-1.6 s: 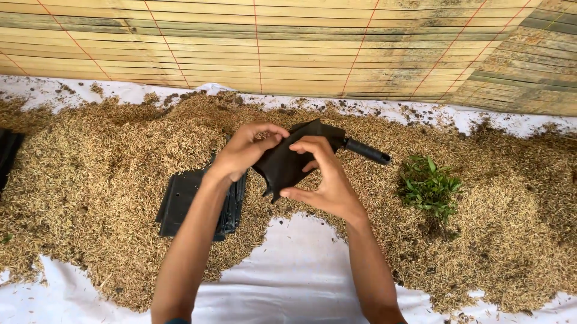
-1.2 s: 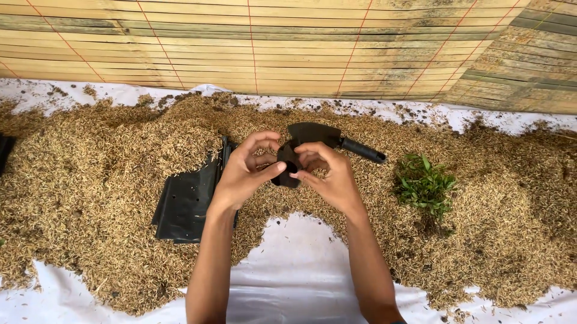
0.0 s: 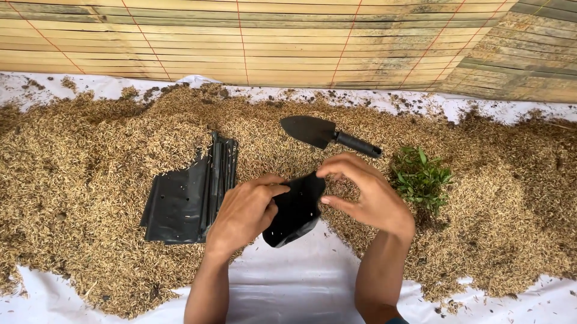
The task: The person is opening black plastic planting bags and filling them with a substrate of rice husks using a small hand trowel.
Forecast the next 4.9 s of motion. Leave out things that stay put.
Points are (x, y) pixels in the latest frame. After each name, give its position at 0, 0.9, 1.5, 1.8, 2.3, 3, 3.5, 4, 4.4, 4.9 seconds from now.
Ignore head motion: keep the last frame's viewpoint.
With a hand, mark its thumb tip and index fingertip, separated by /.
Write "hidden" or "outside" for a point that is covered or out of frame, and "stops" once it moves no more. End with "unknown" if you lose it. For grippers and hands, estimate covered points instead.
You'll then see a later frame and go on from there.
black plastic planting bag: (294, 210) (298, 227) (299, 217) (300, 214) (300, 204) (301, 208) (302, 210) (304, 209) (302, 203) (305, 206)
black hand trowel: (328, 135) (328, 135) (328, 135) (328, 135) (332, 132) (433, 137) (411, 146) (388, 146) (410, 138) (361, 163)
left hand: (270, 207)/(289, 195) (263, 207)/(280, 202) (273, 205)/(285, 205) (275, 205)/(280, 202) (287, 215)/(296, 192) (283, 211)/(283, 189) (287, 210)/(285, 185) (286, 208)/(291, 188) (285, 197)/(286, 197) (292, 195)/(300, 190)
right hand: (324, 199)/(314, 171) (287, 226)/(294, 230) (297, 232)/(304, 239) (311, 193)/(295, 195) (355, 141)/(343, 127) (459, 141)/(459, 131) (421, 146)/(417, 144) (400, 146)/(398, 140) (417, 135)/(419, 132) (370, 159)/(367, 156)

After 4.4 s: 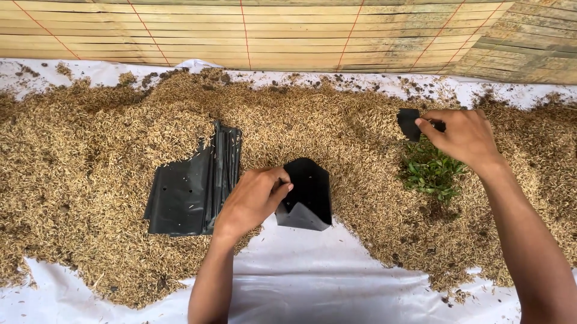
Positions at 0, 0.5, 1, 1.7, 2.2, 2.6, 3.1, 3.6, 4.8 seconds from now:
black hand trowel: (417, 124) (366, 151) (343, 173) (440, 130) (382, 133) (386, 131) (387, 135) (338, 182) (375, 147)
left hand: (286, 189)/(287, 188) (294, 187)/(302, 181) (275, 198)/(290, 185) (293, 238)/(295, 171) (304, 220)/(298, 168) (291, 204)/(289, 174) (279, 197)/(285, 193) (283, 197)/(290, 188) (270, 196)/(281, 186)
right hand: (424, 121)/(426, 117) (375, 147)/(372, 144) (353, 166)/(352, 165) (449, 122)/(460, 123) (385, 130)/(389, 130) (396, 130)/(401, 126) (402, 133)/(403, 126) (341, 176)/(356, 165) (381, 147)/(391, 151)

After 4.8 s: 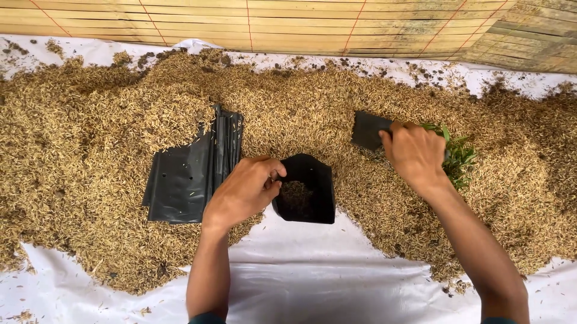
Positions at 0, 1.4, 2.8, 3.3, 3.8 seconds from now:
black plastic planting bag: (304, 189) (309, 197) (304, 204) stops
black hand trowel: (382, 134) (369, 155) (326, 206) (327, 196) (323, 201)
left hand: (273, 184)/(284, 174) (280, 185)/(288, 173) (277, 201)/(296, 169) (278, 208)/(300, 171) (277, 212)/(302, 171)
right hand: (388, 134)/(397, 138) (385, 146)/(387, 139) (322, 205)/(321, 203) (324, 197)/(327, 196) (319, 203)/(320, 199)

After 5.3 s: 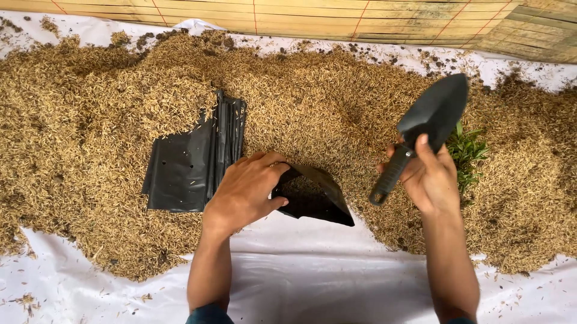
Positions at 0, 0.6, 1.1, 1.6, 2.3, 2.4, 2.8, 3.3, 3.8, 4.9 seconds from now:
black plastic planting bag: (310, 193) (308, 195) (310, 193) (311, 191) (307, 192) (309, 190) (313, 181) (319, 185) stops
black hand trowel: (418, 135) (360, 170) (426, 130) (406, 118) (403, 107) (409, 106) (409, 126) (383, 161) (368, 167) (335, 197)
left hand: (278, 204)/(285, 168) (273, 201)/(280, 168) (280, 199)/(280, 163) (297, 212)/(290, 156) (286, 225)/(271, 159) (292, 221)/(272, 166) (301, 209)/(275, 166) (301, 206)/(285, 168) (300, 218)/(284, 171) (296, 191)/(314, 176)
right hand: (419, 139)/(417, 130) (375, 182)/(371, 169) (448, 132)/(449, 122) (423, 127)/(418, 127) (414, 112)/(419, 103) (419, 111)/(424, 101) (421, 128)/(421, 116) (397, 158)/(396, 145) (389, 165)/(380, 159) (335, 191)/(334, 189)

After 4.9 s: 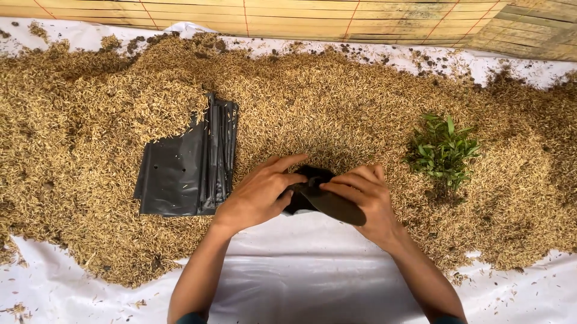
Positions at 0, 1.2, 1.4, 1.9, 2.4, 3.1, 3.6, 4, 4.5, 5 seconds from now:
black hand trowel: (325, 199) (328, 198) (322, 199) (398, 61) (386, 60) (414, 78) (400, 76) (385, 84) (406, 82) (359, 157)
left hand: (286, 194)/(304, 178) (292, 181)/(305, 165) (287, 181)/(298, 162) (285, 185)/(295, 167) (286, 182)/(294, 162) (289, 183)/(293, 156) (290, 182)/(292, 155) (291, 187)/(294, 170) (279, 226)/(287, 219) (289, 217)/(290, 217)
right hand: (324, 192)/(323, 191) (329, 195)/(326, 194) (324, 196)/(321, 193) (395, 91)/(396, 78) (395, 74)/(395, 59) (432, 84)/(425, 67) (411, 80)/(398, 75) (388, 85)/(386, 80) (418, 82)/(417, 80) (369, 157)/(359, 145)

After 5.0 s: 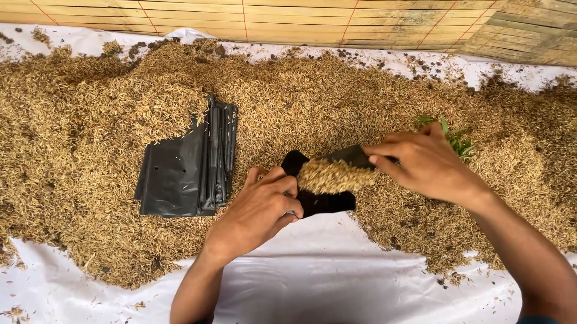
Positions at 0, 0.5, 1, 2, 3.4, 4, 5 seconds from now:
black hand trowel: (362, 160) (358, 167) (458, 115) (403, 101) (368, 169) (376, 197) (338, 209)
left hand: (294, 219)/(295, 218) (290, 219)/(291, 216) (291, 204)/(290, 186) (287, 191)/(288, 181) (288, 192)/(292, 190) (317, 170)/(321, 174) (311, 188)/(321, 173)
right hand: (373, 159)/(363, 148) (374, 159)/(368, 149) (470, 105)/(473, 115) (409, 102)/(413, 88) (388, 172)/(382, 162) (366, 196)/(361, 199) (336, 209)/(335, 208)

